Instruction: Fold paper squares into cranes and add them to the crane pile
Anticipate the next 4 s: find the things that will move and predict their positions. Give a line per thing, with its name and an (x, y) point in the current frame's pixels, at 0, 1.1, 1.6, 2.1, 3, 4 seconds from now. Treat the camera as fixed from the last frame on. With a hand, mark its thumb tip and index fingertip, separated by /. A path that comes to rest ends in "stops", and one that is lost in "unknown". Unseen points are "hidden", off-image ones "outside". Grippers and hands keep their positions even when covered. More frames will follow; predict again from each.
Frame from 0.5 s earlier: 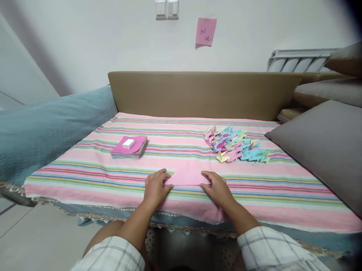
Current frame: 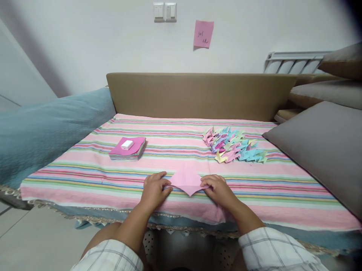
light pink paper square: (187, 179) (187, 180) (186, 178) (187, 178) (193, 181) (195, 180)
left hand: (170, 188)/(171, 185) (175, 172)/(172, 179) (178, 178)/(175, 168) (182, 185)/(181, 177) (184, 189)/(186, 190) (186, 194)/(190, 193)
right hand: (205, 187)/(201, 187) (192, 184)/(188, 179) (190, 183)/(187, 177) (190, 182)/(187, 177) (196, 183)/(193, 184) (194, 186)/(195, 187)

